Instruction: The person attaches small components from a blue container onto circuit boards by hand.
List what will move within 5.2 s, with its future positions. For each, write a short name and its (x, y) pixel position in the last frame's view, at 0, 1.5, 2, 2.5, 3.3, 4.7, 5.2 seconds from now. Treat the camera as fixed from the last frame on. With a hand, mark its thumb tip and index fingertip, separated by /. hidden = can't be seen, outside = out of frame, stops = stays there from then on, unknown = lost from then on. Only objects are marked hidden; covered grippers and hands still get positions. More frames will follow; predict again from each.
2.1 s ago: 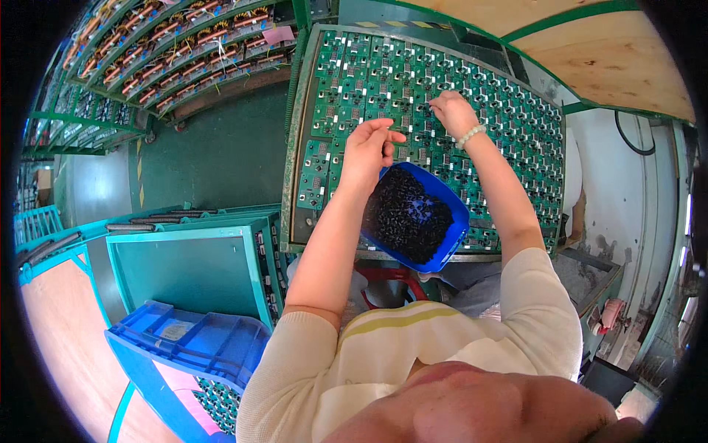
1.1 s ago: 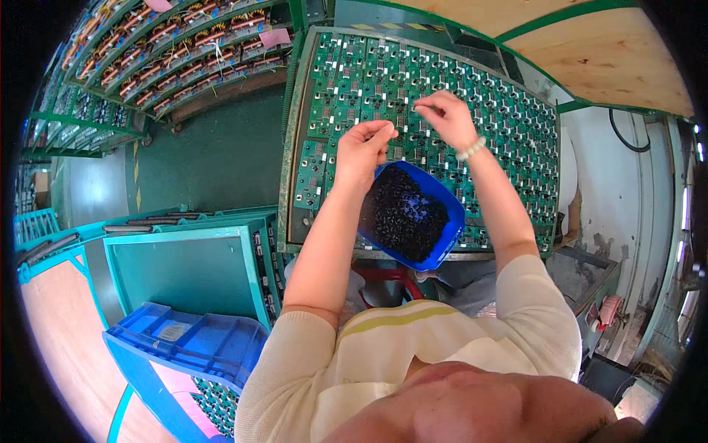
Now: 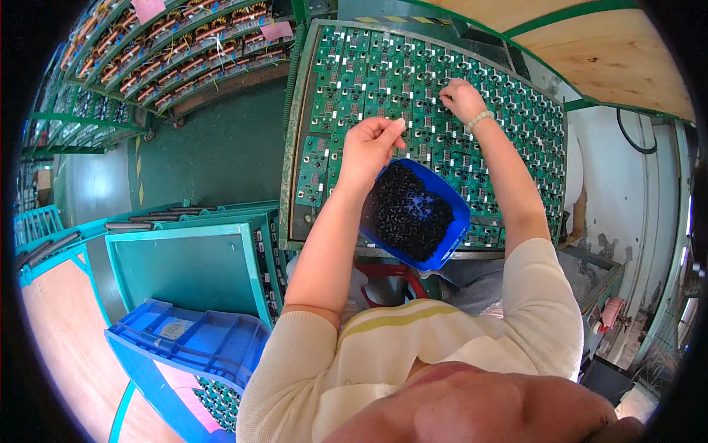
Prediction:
handful of small black components: hidden hidden hidden hidden hidden (443, 181) (430, 167)
left hand: (401, 126)/(402, 129) (401, 127)/(403, 128) (407, 132)/(408, 132) (417, 137)/(416, 143) (406, 215)/(410, 190) (458, 155)/(456, 165) (445, 141)/(447, 141)
right hand: (446, 98)/(446, 97) (449, 110)/(452, 110) (429, 133)/(425, 125) (450, 113)/(449, 110) (460, 101)/(461, 100) (477, 160)/(476, 152) (481, 110)/(481, 105)

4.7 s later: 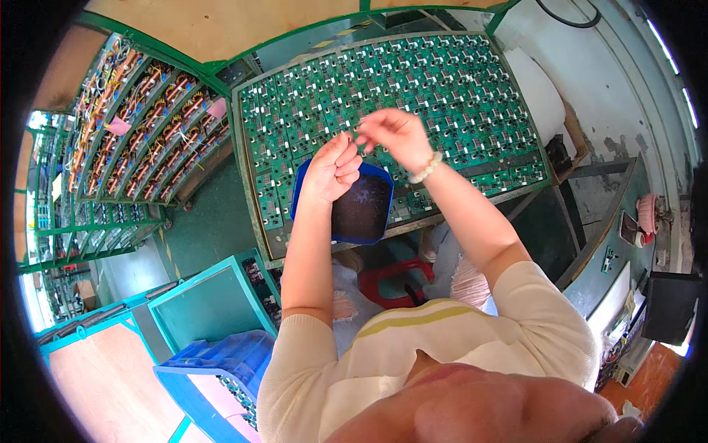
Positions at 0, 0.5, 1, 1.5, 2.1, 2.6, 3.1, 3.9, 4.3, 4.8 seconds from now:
handful of small black components: (344, 162) (333, 156) (331, 159) (333, 157) (330, 153) (329, 156) hidden hidden hidden hidden
small black component: hidden hidden hidden (338, 125) (369, 77) (378, 93) (378, 93) hidden hidden hidden
left hand: (345, 135)/(350, 143) (332, 130)/(338, 129) (333, 131)/(338, 128) (334, 130)/(337, 129) (329, 134)/(336, 130) (332, 127)/(342, 130) (336, 127)/(342, 131) (380, 172)/(368, 168) (378, 207)/(370, 190) (368, 203)/(370, 198)
right hand: (370, 129)/(367, 123) (395, 84)/(394, 79) (391, 86)/(389, 83) (347, 123)/(339, 118) (374, 81)/(375, 75) (381, 93)/(386, 91) (382, 93)/(386, 91) (385, 91)/(383, 87) (389, 91)/(387, 90) (390, 92)/(389, 91)

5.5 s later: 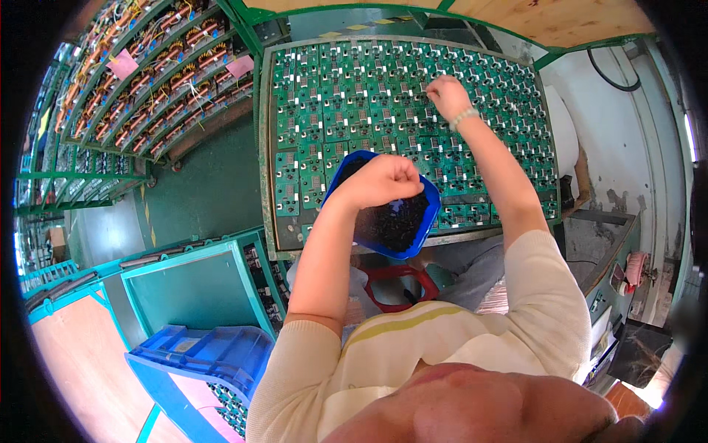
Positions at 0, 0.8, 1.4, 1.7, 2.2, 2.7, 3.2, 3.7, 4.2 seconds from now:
handful of small black components: hidden (398, 171) (391, 161) (397, 167) (391, 169) hidden hidden hidden (388, 158)
small black component: hidden hidden hidden hidden hidden hidden (420, 143) (404, 130) (440, 92)
left hand: (421, 192)/(415, 191) (415, 143)/(419, 150) (397, 145)/(405, 142) (411, 149)/(416, 146) (411, 142)/(419, 141) (413, 147)/(415, 141) (413, 147)/(416, 141) (401, 135)/(404, 143) (397, 136)/(403, 141)
right hand: (435, 97)/(434, 95) (450, 110)/(451, 105) (446, 98)/(445, 91) (445, 99)/(444, 94) (444, 99)/(446, 96) (445, 94)/(445, 92) (442, 99)/(445, 97) (417, 126)/(407, 123) (444, 98)/(444, 95)

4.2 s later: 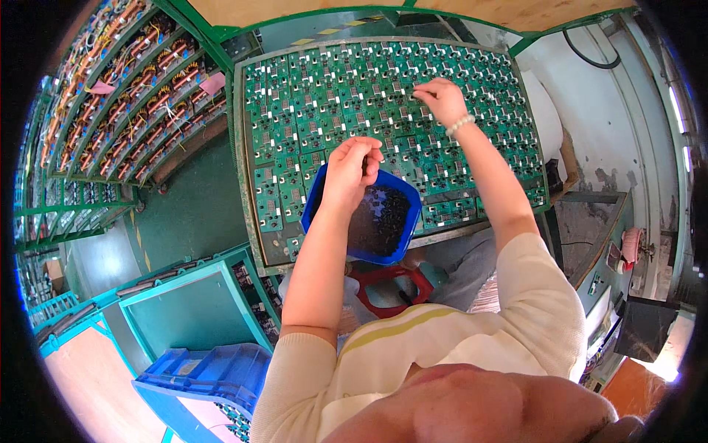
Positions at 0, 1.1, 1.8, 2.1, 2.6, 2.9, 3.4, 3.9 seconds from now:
left hand: (372, 142)/(378, 147) (386, 145)/(388, 142) (379, 148)/(386, 150) (380, 149)/(386, 145) (386, 143)/(392, 146) (380, 142)/(381, 147) (378, 139)/(381, 149) (374, 150)/(375, 139)
right hand: (418, 98)/(418, 94) (429, 96)/(424, 94) (420, 92)/(418, 87) (432, 87)/(431, 83) (430, 88)/(430, 84) (398, 121)/(393, 117) (396, 139)/(393, 133) (441, 91)/(442, 87)

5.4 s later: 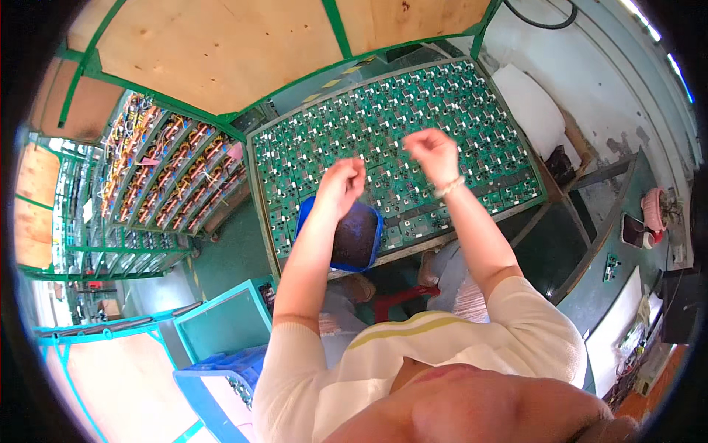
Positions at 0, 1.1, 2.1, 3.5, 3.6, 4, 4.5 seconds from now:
left hand: (359, 166)/(363, 163) (395, 116)/(394, 122) (398, 132)/(393, 131) (392, 127)/(386, 127) stops
right hand: (410, 146)/(410, 143) (461, 126)/(460, 127) (456, 128)/(455, 127) (450, 129)/(452, 126) (450, 129)/(453, 127) (453, 128)/(455, 126) (455, 126)/(455, 126)

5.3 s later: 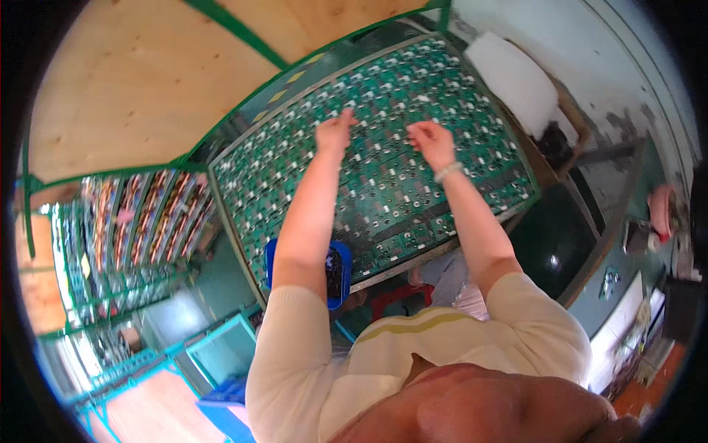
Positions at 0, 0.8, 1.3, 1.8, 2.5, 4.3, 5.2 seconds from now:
left hand: (352, 114)/(354, 124) (359, 117)/(359, 115) (371, 118)/(366, 117) (371, 117)/(368, 117) (356, 157)/(363, 151) (362, 322)/(363, 315) (380, 314)/(390, 309)
right hand: (410, 131)/(411, 128) (388, 116)/(386, 114) (389, 120)/(387, 119) (389, 120)/(386, 119) (362, 163)/(357, 152) (458, 207)/(459, 199) (434, 216)/(439, 212)

